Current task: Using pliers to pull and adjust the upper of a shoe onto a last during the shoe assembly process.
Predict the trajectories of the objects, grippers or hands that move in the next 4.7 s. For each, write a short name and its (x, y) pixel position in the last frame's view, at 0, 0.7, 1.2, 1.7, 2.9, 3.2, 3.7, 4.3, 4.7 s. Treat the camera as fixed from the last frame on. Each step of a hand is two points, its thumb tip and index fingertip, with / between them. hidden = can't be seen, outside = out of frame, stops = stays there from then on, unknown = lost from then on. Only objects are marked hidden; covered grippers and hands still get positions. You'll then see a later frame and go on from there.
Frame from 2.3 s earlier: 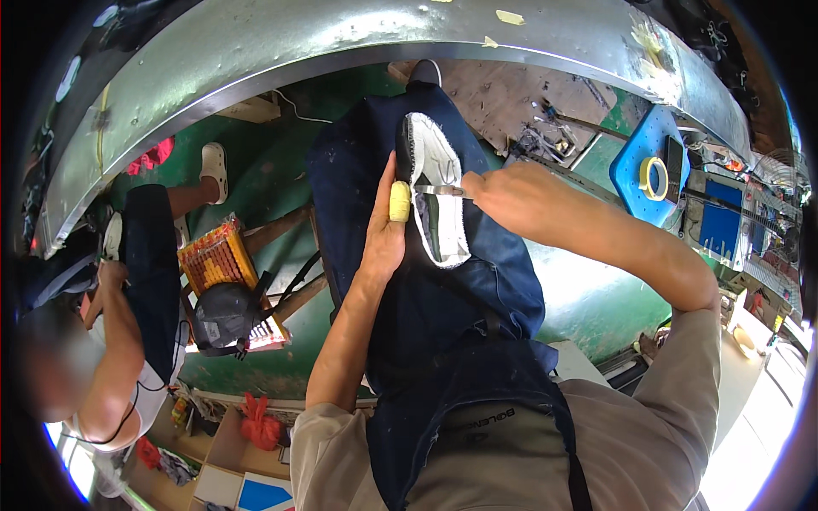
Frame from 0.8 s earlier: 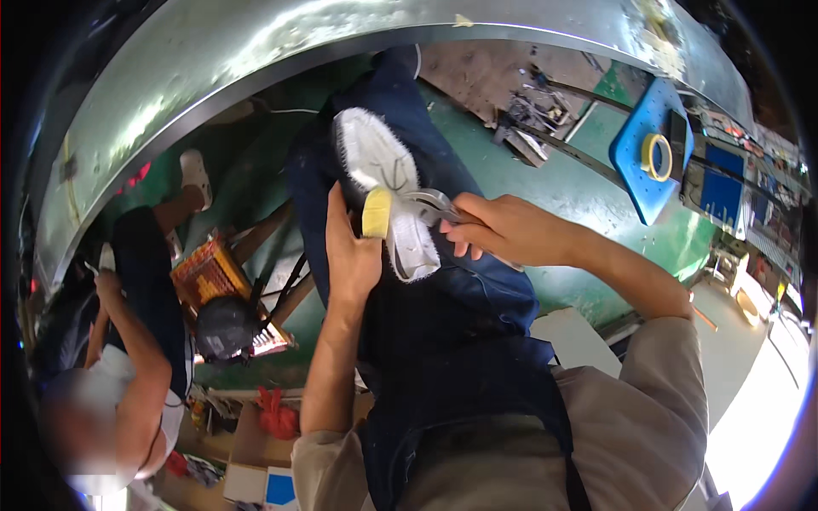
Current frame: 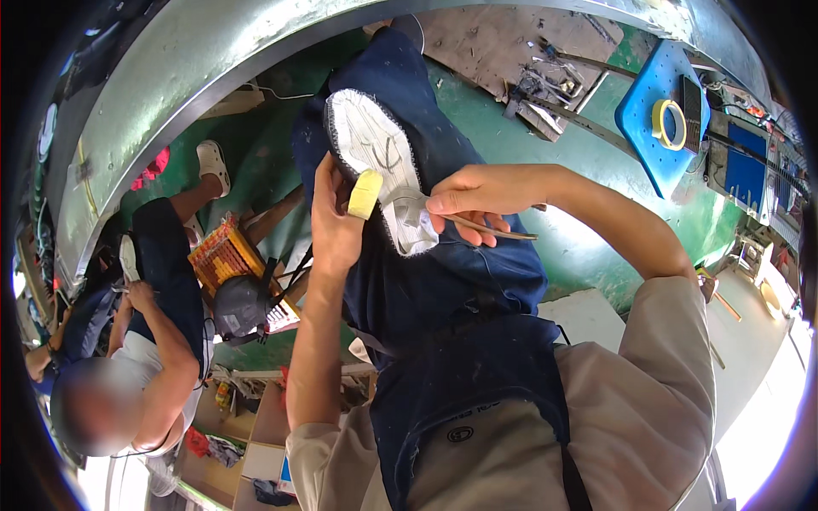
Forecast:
black ankle boot with white insole: (378, 170) (377, 172) (382, 179) (388, 177) (400, 167) (392, 177) (387, 175) (406, 179) (388, 172)
metal lasting pliers: (445, 213) (432, 216) (432, 236) (440, 228) (419, 201) (405, 174) (409, 192) (385, 157) (390, 125)
left hand: (370, 180)/(341, 147) (379, 176)/(346, 146) (381, 204)/(343, 161) (396, 222)/(344, 172) (426, 210)/(344, 154) (357, 165)/(366, 136) (366, 162)/(352, 140) (429, 180)/(358, 139) (382, 169)/(348, 141)
right hand: (427, 210)/(451, 235) (428, 226)/(448, 216) (430, 228)/(449, 236) (443, 235)/(461, 229) (435, 205)/(450, 197) (413, 190)/(440, 193) (408, 195)/(417, 210) (406, 167)/(428, 142) (402, 142)/(427, 132)

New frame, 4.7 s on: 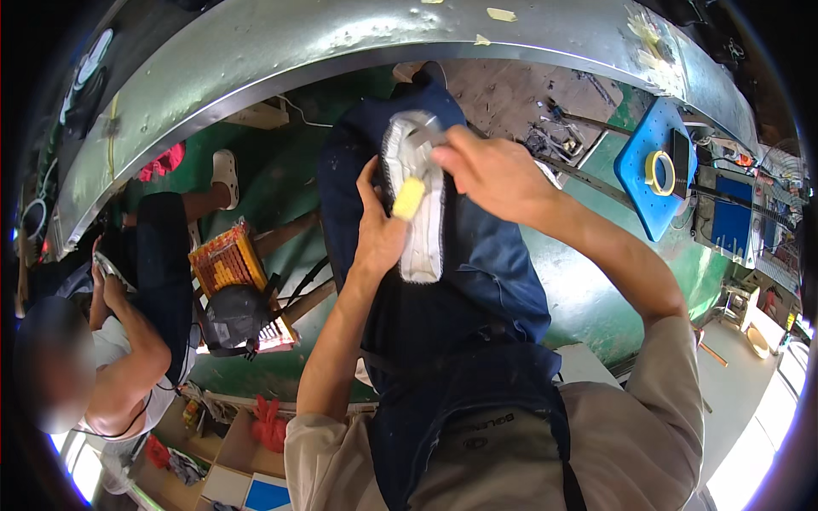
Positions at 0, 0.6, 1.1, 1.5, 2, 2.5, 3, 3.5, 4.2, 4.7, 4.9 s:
black ankle boot with white insole: (415, 194) (418, 206) (421, 210) (416, 208) (434, 233) (435, 206) (421, 199) (412, 206) (413, 203) (439, 212) (445, 225)
metal lasting pliers: (435, 144) (502, 133) (540, 7) (540, 7) (540, 7) (539, 4) (570, 60) (658, 61) (698, 49) (541, 92) (495, 124)
left hand: (413, 189)/(380, 160) (370, 197)/(411, 188) (364, 204)/(402, 187) (376, 213)/(394, 200) (425, 233)/(406, 202) (436, 174)/(423, 128) (415, 181)/(417, 145) (410, 184)/(411, 144) (400, 194)/(409, 148) (441, 206)/(440, 171) (454, 229)/(447, 177)
right hand: (441, 163)/(459, 161) (503, 141)/(497, 151) (467, 86)/(470, 48) (391, 225)/(429, 152) (432, 243)/(440, 164) (535, 40)/(543, 18) (571, 75)/(586, 64) (661, 60)/(666, 63) (680, 51)/(688, 52) (512, 142)/(497, 127) (467, 177)/(462, 158)

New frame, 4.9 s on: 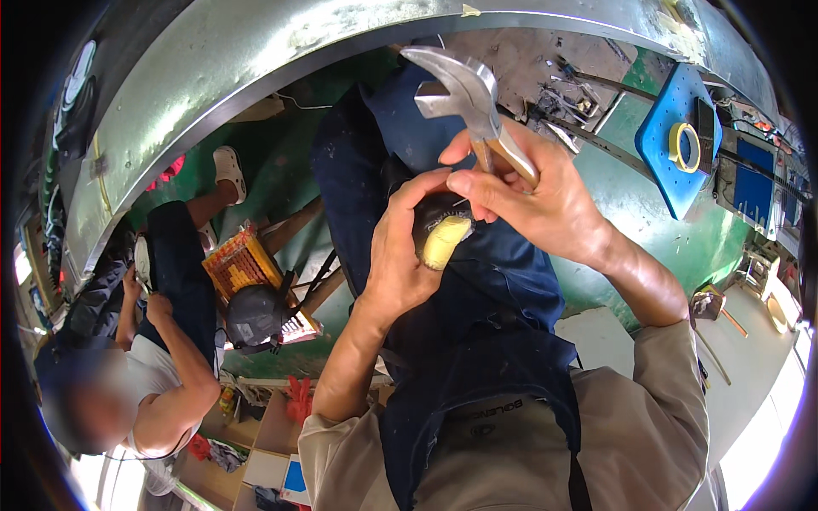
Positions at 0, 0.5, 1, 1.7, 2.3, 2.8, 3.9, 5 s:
black ankle boot with white insole: (442, 227) (440, 228) (431, 233) (436, 224) (424, 236) (422, 226) (414, 236) (395, 239)
metal lasting pliers: (483, 121) (472, 134) (462, 144) (550, 171) (463, 223) (482, 200) (434, 221) outside
left hand: (453, 227)/(439, 176) (449, 232)/(436, 172) (454, 226)/(441, 193) (447, 230)/(435, 203) (438, 234)/(425, 197) (438, 236)/(404, 159) (440, 237)/(420, 182) (249, 228)/(253, 150)
right hand: (458, 182)/(452, 158) (450, 194)/(451, 172) (440, 199)/(455, 181) (525, 241)/(516, 198) (517, 247)/(514, 210) (511, 250)/(507, 215) (484, 219)/(492, 200) (473, 264)/(431, 215)

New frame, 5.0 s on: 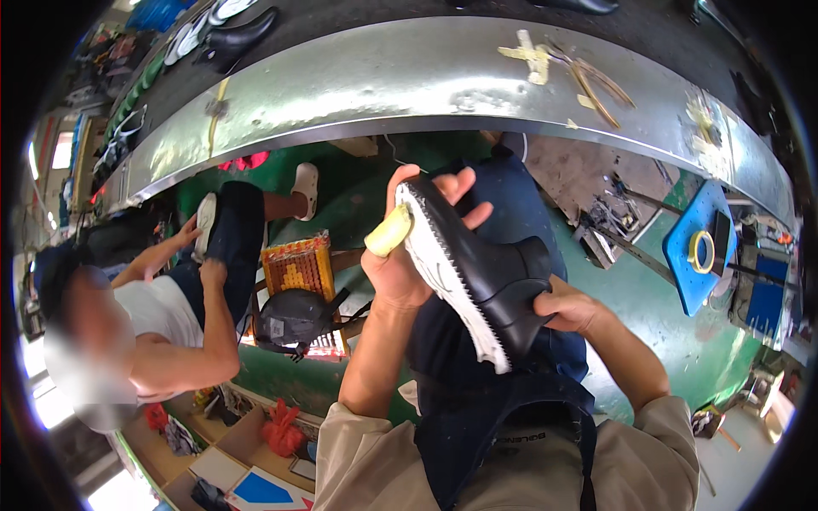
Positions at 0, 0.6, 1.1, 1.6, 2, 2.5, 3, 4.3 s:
black ankle boot with white insole: (476, 275) (510, 246) (640, 94) (662, 36) (669, 35) stops
black ankle boot with white insole: hidden hidden outside outside outside outside (363, 72) (356, 58)
black ankle boot with white insole: hidden hidden outside outside outside outside outside (512, 150)
left hand: (386, 214)/(407, 163) (466, 218)/(455, 175) (513, 418)/(624, 410) (434, 163)/(467, 117) (293, 106)/(300, 92) (299, 100)/(307, 84) (285, 88)/(286, 74) (436, 146)/(387, 98)
right hand: (534, 303)/(497, 272) (534, 296)/(562, 251) (660, 105)/(666, 118) (666, 43)/(686, 37) outside outside (398, 43)/(405, 39) (623, 120)/(608, 98)

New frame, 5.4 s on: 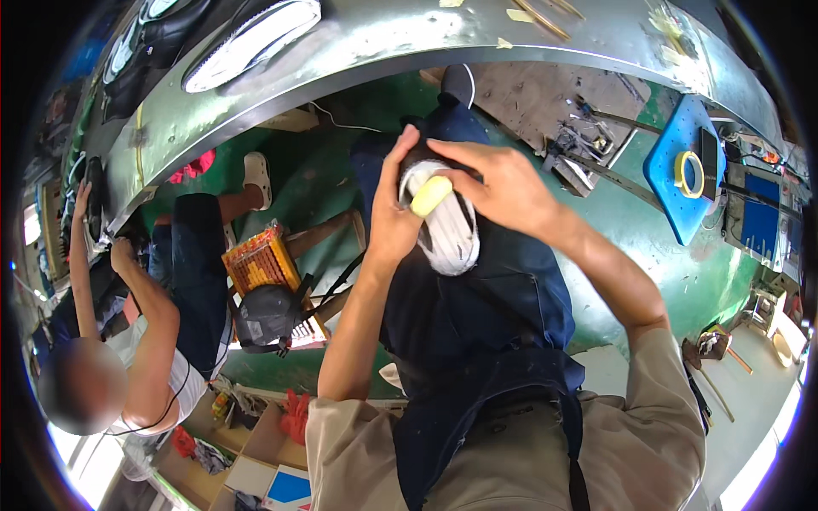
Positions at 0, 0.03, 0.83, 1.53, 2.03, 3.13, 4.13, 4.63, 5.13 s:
metal lasting pliers: (537, 13) (537, 13) (545, 33) (467, 198) (456, 208) (468, 238) (475, 278) (490, 278) (489, 248)
black ankle boot with white insole: (441, 213) (439, 213) (441, 212) (450, 221) stops
left hand: (444, 190)/(407, 136) (443, 187)/(410, 136) (421, 185)/(415, 142) (420, 191)/(424, 152) (424, 174)/(427, 145) (428, 207)/(440, 144) (447, 232)/(466, 237) (479, 240)/(477, 235) (464, 270)/(428, 235)
right hand: (442, 185)/(437, 144) (445, 177)/(444, 142) (522, 51)/(526, 65) (466, 217)/(481, 216) (467, 234)/(483, 226) (504, 259)/(498, 250) (472, 291)/(482, 303) (500, 292)/(516, 296) (499, 268)/(512, 252)

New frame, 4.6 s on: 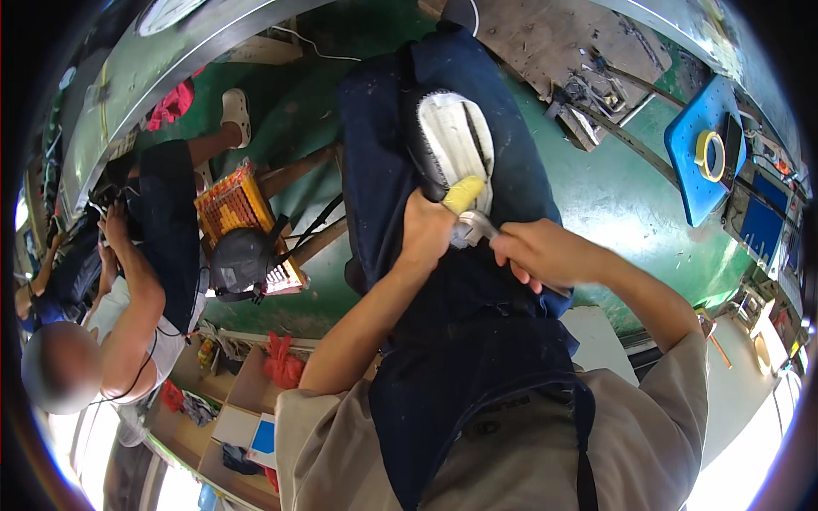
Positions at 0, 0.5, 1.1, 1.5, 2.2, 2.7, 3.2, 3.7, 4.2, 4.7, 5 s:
metal lasting pliers: (483, 227) (485, 194) (451, 149) (453, 156) (446, 96) (504, 114) (537, 129) (498, 170) (475, 146) (509, 129) (482, 155)
black ankle boot with white insole: (454, 164) (454, 160) (445, 173) (428, 171) (425, 161) (415, 239) (435, 143) (458, 138) (462, 135) (467, 141) (472, 144)
left hand: (475, 184)/(473, 178) (455, 216)/(417, 173) (410, 172)/(399, 115) (411, 150)/(385, 111) (434, 151)/(381, 108) (383, 289)/(371, 234) (416, 94)/(417, 73) (401, 102)/(441, 91) (417, 108)/(431, 85) (425, 122)/(439, 93) (429, 141)/(431, 95)
right hand: (494, 245)/(511, 250) (496, 218)/(512, 202) (465, 174)/(487, 163) (456, 172)/(476, 171) (449, 121)/(469, 113) (495, 126)/(506, 128) (515, 129)/(507, 121) (496, 190)/(515, 194) (482, 177)/(498, 176) (509, 152)/(504, 143) (506, 182)/(518, 169)

